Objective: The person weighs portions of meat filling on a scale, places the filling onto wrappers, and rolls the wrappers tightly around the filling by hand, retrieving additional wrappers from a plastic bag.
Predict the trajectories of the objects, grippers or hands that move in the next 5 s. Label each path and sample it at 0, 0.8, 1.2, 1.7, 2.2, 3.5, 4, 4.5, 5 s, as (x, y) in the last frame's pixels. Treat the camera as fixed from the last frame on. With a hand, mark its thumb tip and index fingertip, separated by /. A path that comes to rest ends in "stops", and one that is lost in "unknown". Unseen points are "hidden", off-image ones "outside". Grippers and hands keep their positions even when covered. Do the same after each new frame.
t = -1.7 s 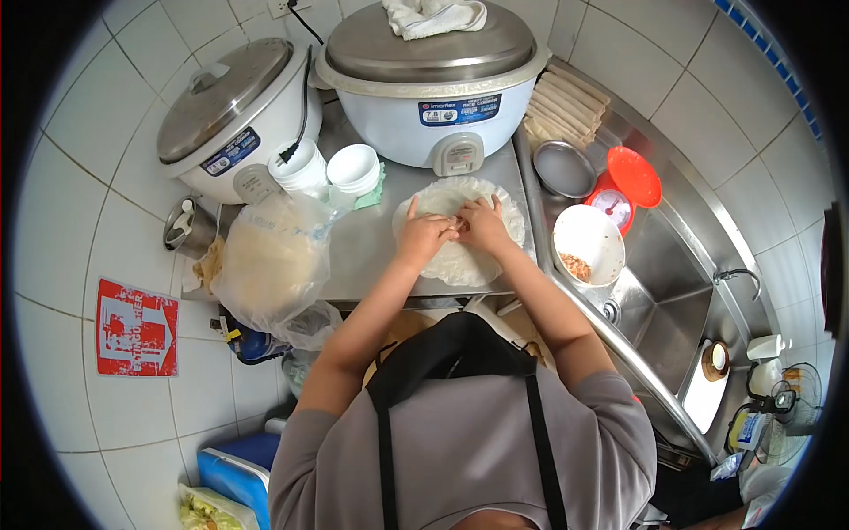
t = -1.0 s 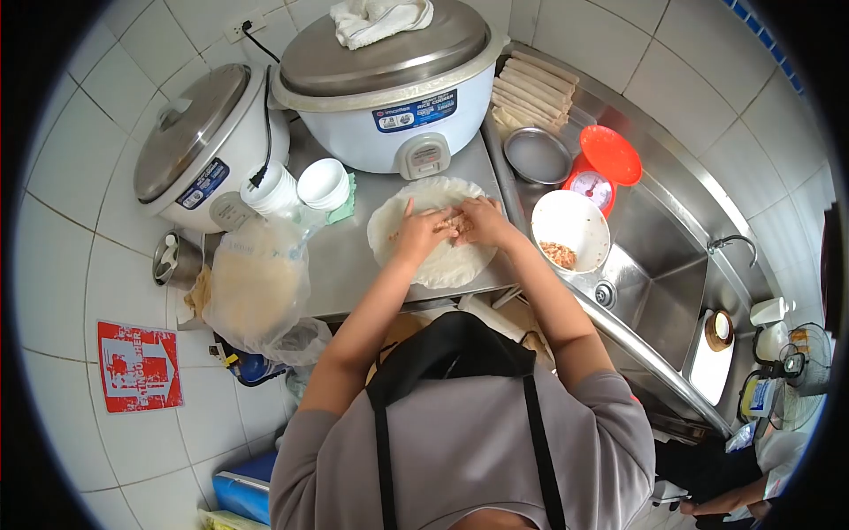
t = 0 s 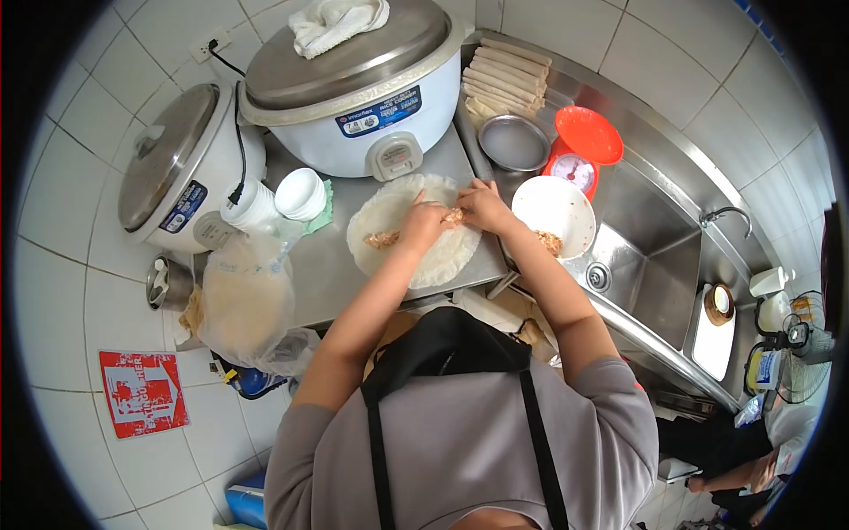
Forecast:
round spring roll wrapper: (413, 231) (413, 231) (413, 231) (413, 231) (412, 234) (411, 205) (407, 210) stops
left hand: (456, 231)/(452, 214) (405, 247)/(395, 227) (388, 249)/(381, 235) (379, 256)/(371, 228) (432, 290)/(429, 275) (377, 187)/(372, 193) (365, 180)/(383, 193) (383, 190)/(392, 197) (419, 225)/(413, 212)
right hand: (464, 225)/(457, 208) (416, 236)/(413, 227) (392, 244)/(391, 232) (458, 230)/(454, 209) (459, 227)/(460, 209) (390, 227)/(389, 223) (372, 250)/(372, 241) (419, 233)/(418, 218) (434, 233)/(427, 217)

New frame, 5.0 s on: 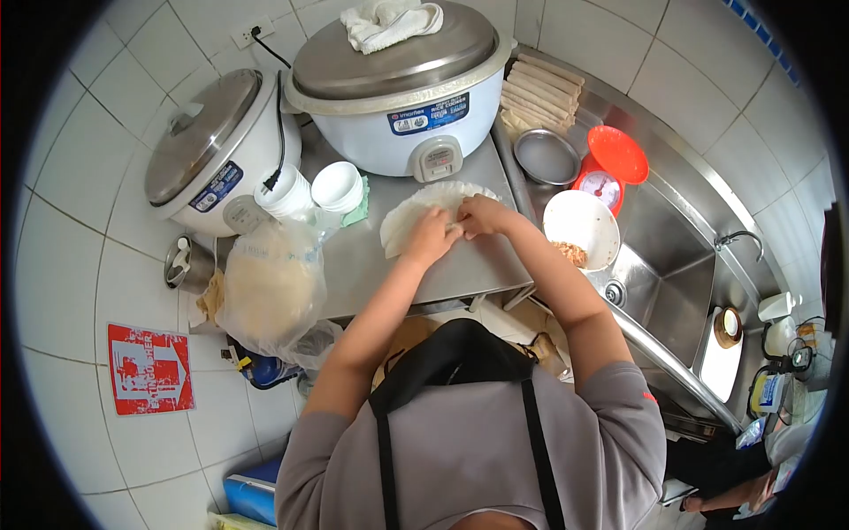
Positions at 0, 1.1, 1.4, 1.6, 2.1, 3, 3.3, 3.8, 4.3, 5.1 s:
left hand: (456, 227)/(450, 215) (493, 244)/(490, 227) (471, 248)/(467, 232) (441, 255)/(438, 236) (411, 240)/(412, 230) (437, 228)/(435, 213) (434, 226)/(434, 211) (412, 254)/(407, 237) (402, 255)/(385, 236) (399, 256)/(368, 231)
right hand: (469, 236)/(463, 220) (475, 199)/(473, 197) (476, 242)/(477, 235) (483, 244)/(478, 231) (489, 215)/(483, 210) (447, 213)/(448, 211) (447, 224)/(444, 212) (493, 179)/(505, 174) (480, 185)/(483, 183) (414, 239)/(428, 229)

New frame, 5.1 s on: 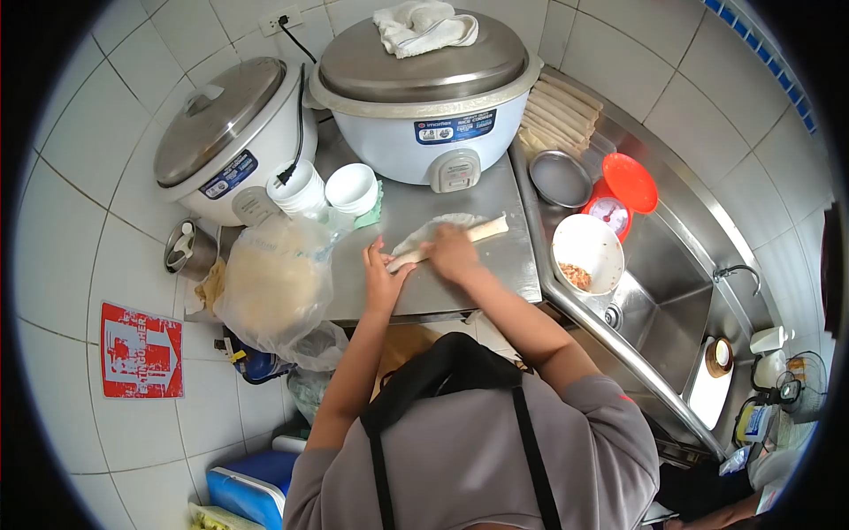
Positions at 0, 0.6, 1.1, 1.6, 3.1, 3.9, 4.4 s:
round spring roll wrapper: (447, 240) (448, 238) (448, 233) (446, 218) (463, 266) (436, 253) (430, 243)
left hand: (410, 264)/(381, 237) (448, 256)/(449, 243) (447, 240)/(447, 229) (443, 226)/(442, 213) (509, 246)/(486, 250) (458, 207)/(451, 207) (454, 184)/(432, 202)
right hand: (425, 248)/(439, 240) (485, 223)/(498, 223) (460, 231)/(460, 228) (465, 221)/(462, 208) (496, 220)/(470, 215) (441, 204)/(441, 193) (446, 229)/(439, 176)

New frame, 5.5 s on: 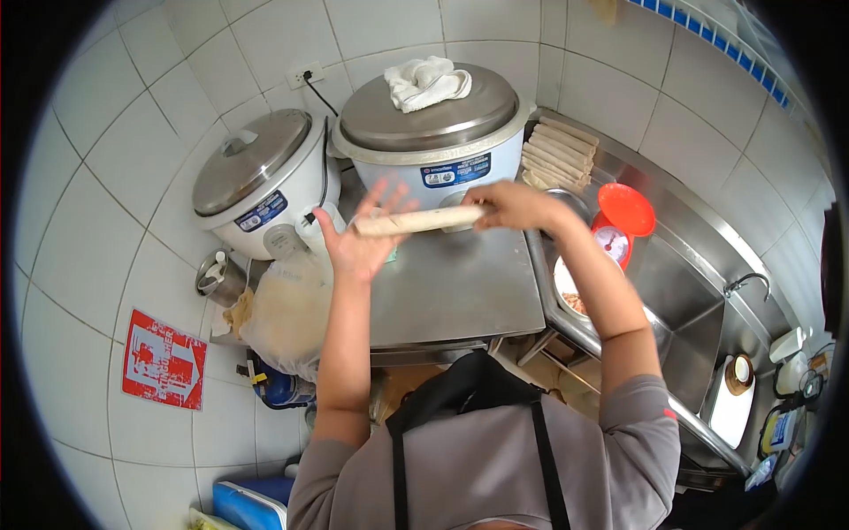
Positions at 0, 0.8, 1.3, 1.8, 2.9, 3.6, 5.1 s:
round spring roll wrapper: (419, 220) (464, 244) (492, 245) (462, 280) (409, 262) (380, 287) (466, 291)
left hand: (320, 204)/(389, 182) (478, 217)/(483, 232) (517, 214)/(520, 213) (506, 262)/(495, 249) (420, 222)/(416, 224) (296, 247)/(334, 248) (446, 283)/(438, 267)
right hand: (478, 231)/(469, 215) (523, 196)/(507, 165) (508, 227)/(509, 205) (500, 241)/(473, 233) (419, 250)/(423, 235) (390, 306)/(386, 302) (463, 300)/(466, 278)

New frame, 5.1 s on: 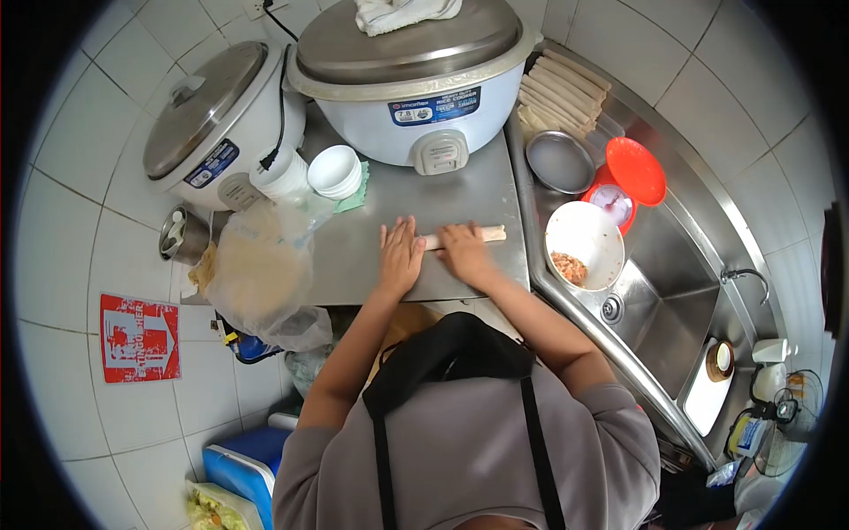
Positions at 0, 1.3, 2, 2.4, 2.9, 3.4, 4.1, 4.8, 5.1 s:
round spring roll wrapper: (444, 238) (568, 55) (578, 73) stops
left hand: (419, 239)/(410, 218) (427, 257)/(412, 237) (405, 263)/(390, 246) (275, 286)/(253, 277) (287, 268)/(277, 267) (283, 264)/(277, 265) (290, 265)/(275, 257) (276, 267)/(271, 262) (276, 256)/(278, 253)
right hand: (438, 256)/(443, 230) (572, 67)/(575, 60) (637, 13)/(637, 11) (458, 71)/(444, 68) (271, 234)/(264, 230) (258, 233)/(258, 228) (285, 236)/(285, 230) (275, 245)/(273, 245) (282, 248)/(279, 248)

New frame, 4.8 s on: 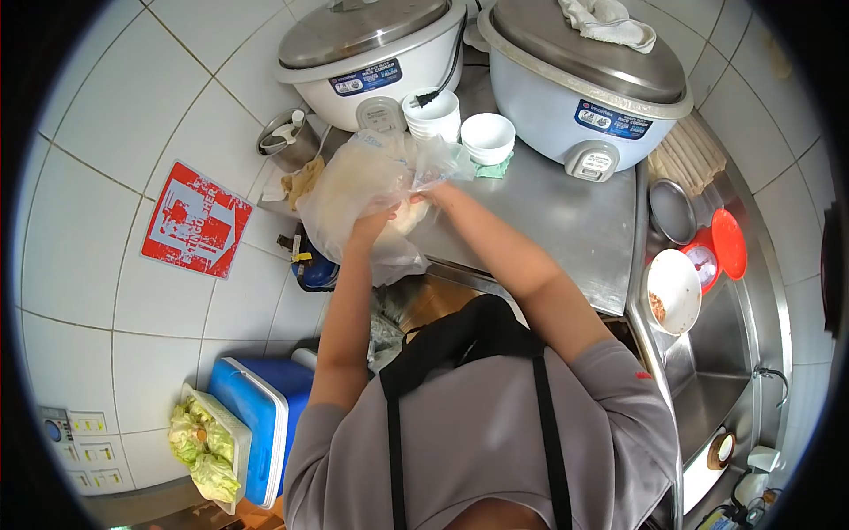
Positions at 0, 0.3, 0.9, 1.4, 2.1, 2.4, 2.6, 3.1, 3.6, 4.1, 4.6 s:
round spring roll wrapper: hidden hidden (399, 210) (388, 218) (387, 213) (383, 216) (407, 238) (515, 227) (579, 248) (574, 239) (574, 239)
left hand: (400, 202)/(390, 196) (400, 192)/(398, 191) (409, 196)/(400, 192) (397, 191)/(388, 190) (373, 188)/(367, 185) (363, 208)/(368, 209) (377, 213)/(377, 216) (513, 166)/(519, 161) (539, 243)/(543, 225) (627, 277)/(628, 270) (663, 259)/(655, 286)
right hand: (404, 181)/(401, 180) (410, 187)/(406, 186) (416, 184)/(412, 183) (407, 193)/(410, 187) (415, 193)/(416, 190) (413, 200)/(418, 188) (417, 221)/(412, 192) (569, 232)/(571, 197) (622, 235)/(626, 219) (664, 284)/(666, 299) (650, 280)/(644, 286)

